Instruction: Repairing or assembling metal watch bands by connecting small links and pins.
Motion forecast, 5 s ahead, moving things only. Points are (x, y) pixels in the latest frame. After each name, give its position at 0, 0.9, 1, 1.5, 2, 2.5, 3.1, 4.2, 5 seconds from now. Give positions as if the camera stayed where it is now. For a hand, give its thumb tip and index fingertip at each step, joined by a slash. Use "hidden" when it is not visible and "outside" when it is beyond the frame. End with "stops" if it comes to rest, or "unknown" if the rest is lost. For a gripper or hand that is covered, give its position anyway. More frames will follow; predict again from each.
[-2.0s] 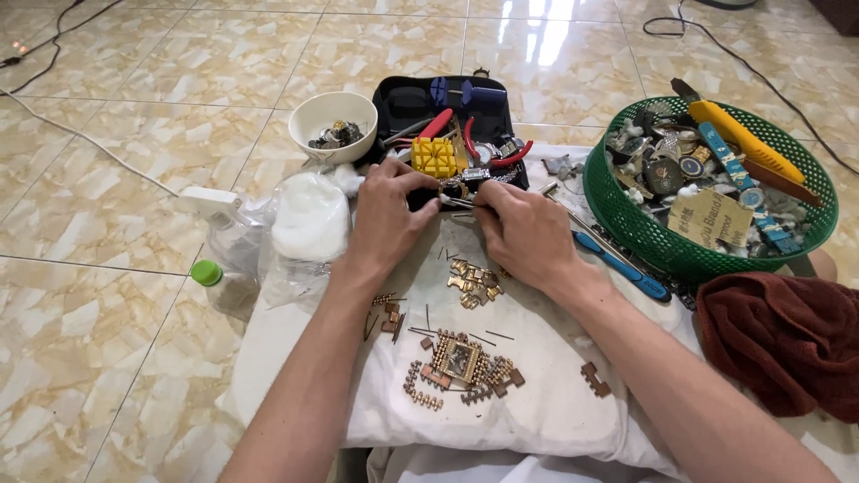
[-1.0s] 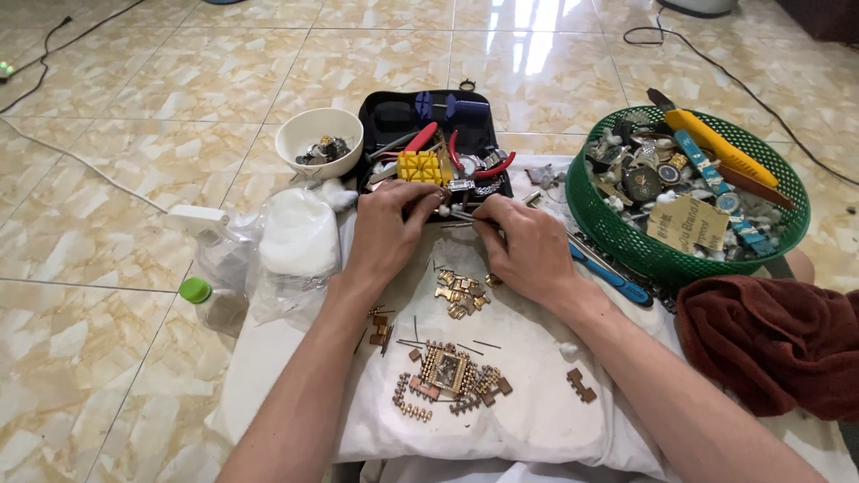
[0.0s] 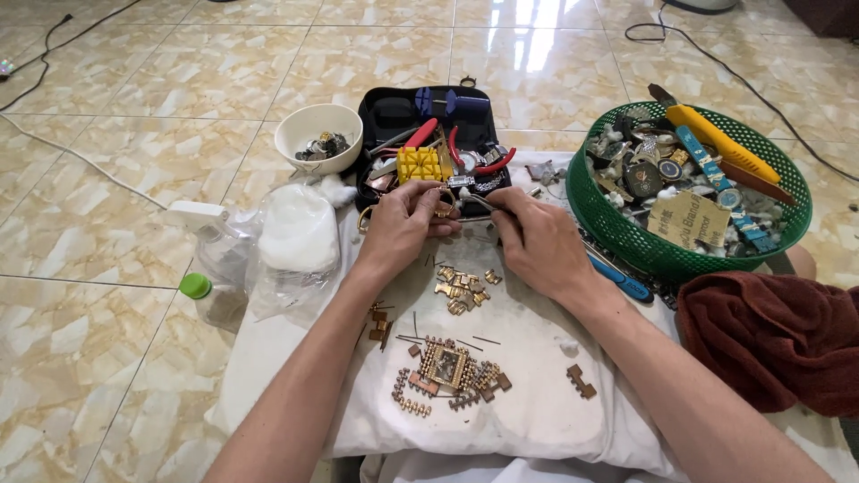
metal tweezers with cotton tip: (483, 201) (472, 213) (477, 204) (471, 214) (473, 203) (466, 213) (464, 222) (481, 204) (481, 204)
left hand: (435, 191)/(447, 185) (438, 194)/(451, 190) (439, 196)/(454, 192) (436, 193)/(451, 190) (449, 214)/(461, 188) (454, 219)/(467, 192) (454, 203)/(465, 190) (441, 195)/(455, 183) (440, 192)/(454, 182)
right hand: (496, 214)/(488, 204) (491, 219)/(476, 215) (492, 212)/(479, 206) (489, 222)/(477, 216) (486, 216)/(476, 207) (482, 222)/(469, 216) (478, 227)/(472, 224) (492, 213)/(486, 208) (492, 215)/(489, 208)

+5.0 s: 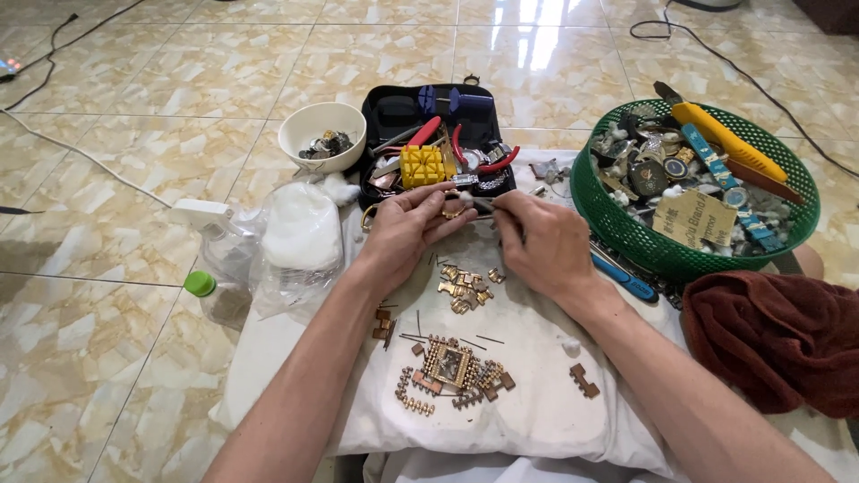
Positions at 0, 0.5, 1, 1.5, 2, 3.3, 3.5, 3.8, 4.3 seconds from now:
metal tweezers with cotton tip: (485, 203) (463, 222) (482, 206) (478, 211) (488, 203) (473, 213) (473, 215) (479, 215) (480, 211)
right hand: (496, 214)/(493, 207) (477, 230)/(467, 223) (496, 215)/(490, 213) (492, 218)/(486, 216) (498, 210)/(495, 205) (484, 223)/(481, 216) (485, 223)/(483, 218) (493, 221)/(487, 218) (494, 218)/(487, 215)

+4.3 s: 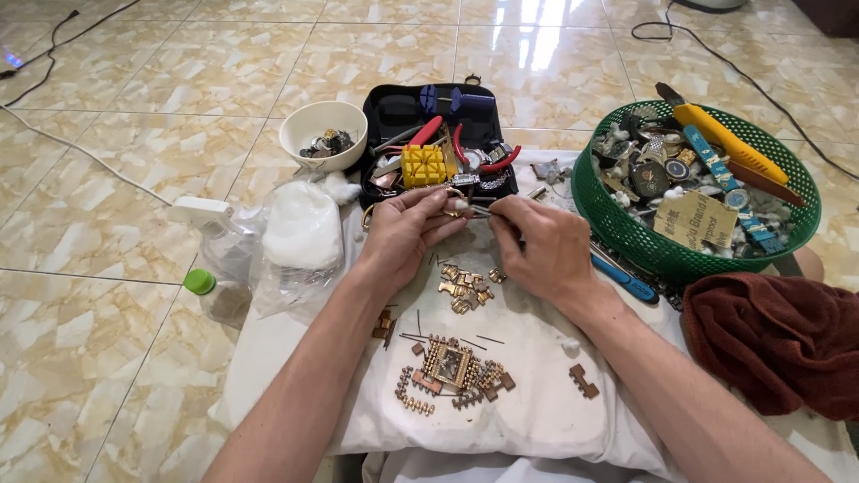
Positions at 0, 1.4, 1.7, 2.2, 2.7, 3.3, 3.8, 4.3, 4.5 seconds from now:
metal tweezers with cotton tip: (481, 211) (488, 202) (492, 200) (500, 219) (510, 224) (506, 209) (511, 211) (505, 223) (513, 227)
round gold watch case: (454, 203) (412, 194) (412, 198) (411, 201) (415, 195) stops
left hand: (446, 192)/(452, 187) (415, 189)/(420, 177) (413, 182)/(414, 176) (446, 180)/(446, 191) (457, 274)/(464, 256) (447, 235)/(454, 227) (448, 244)/(456, 235) (454, 265)/(457, 253) (456, 266)/(453, 253)
right hand: (495, 218)/(487, 215) (498, 211)/(495, 204) (501, 209)/(499, 203) (515, 224)/(503, 222) (519, 227)/(516, 229) (512, 217)/(516, 214) (507, 225)/(517, 205) (505, 249)/(508, 237) (510, 238)/(516, 228)

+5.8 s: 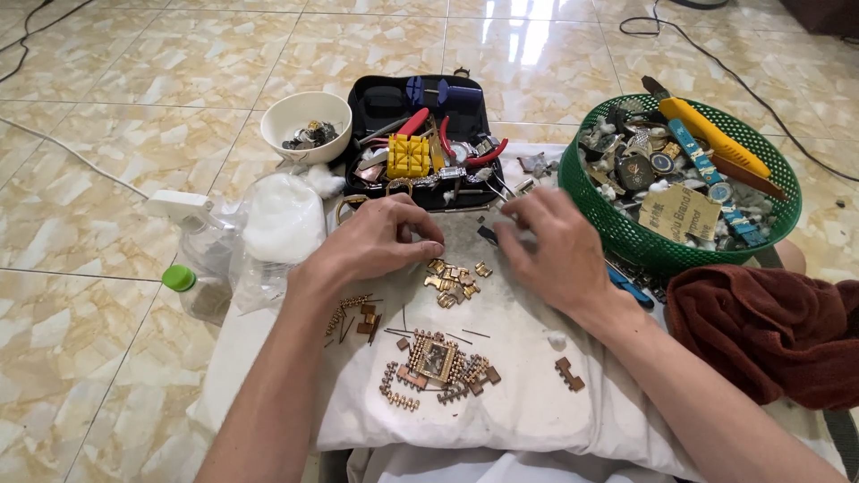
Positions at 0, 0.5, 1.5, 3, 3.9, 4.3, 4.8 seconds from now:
small black sandpaper strip: (489, 235) (489, 242) (490, 226) (484, 210) (480, 225) stops
small gold band link: hidden hidden (470, 274) (474, 206) (473, 217) stops
left hand: (439, 248)/(440, 242) (431, 270)/(442, 256) (470, 277)/(468, 268) (464, 202)/(471, 200) (467, 218)/(473, 211) stops
right hand: (499, 225)/(501, 217) (492, 245)/(498, 239) (499, 234)/(484, 218) (487, 219)/(482, 194) (483, 227)/(482, 211) stops

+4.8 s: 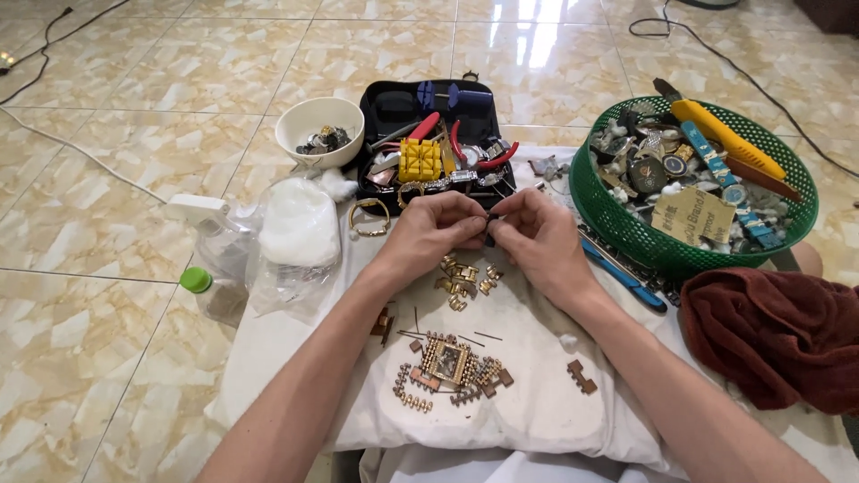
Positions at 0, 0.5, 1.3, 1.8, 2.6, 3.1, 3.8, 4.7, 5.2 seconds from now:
right hand: (495, 227)/(492, 211) (494, 230)/(492, 215) (498, 226)/(496, 212) (501, 221)/(497, 207) (507, 214)/(510, 204) (500, 220)/(506, 210) (493, 221)/(498, 210) (501, 215)/(501, 203) (499, 217)/(500, 209)

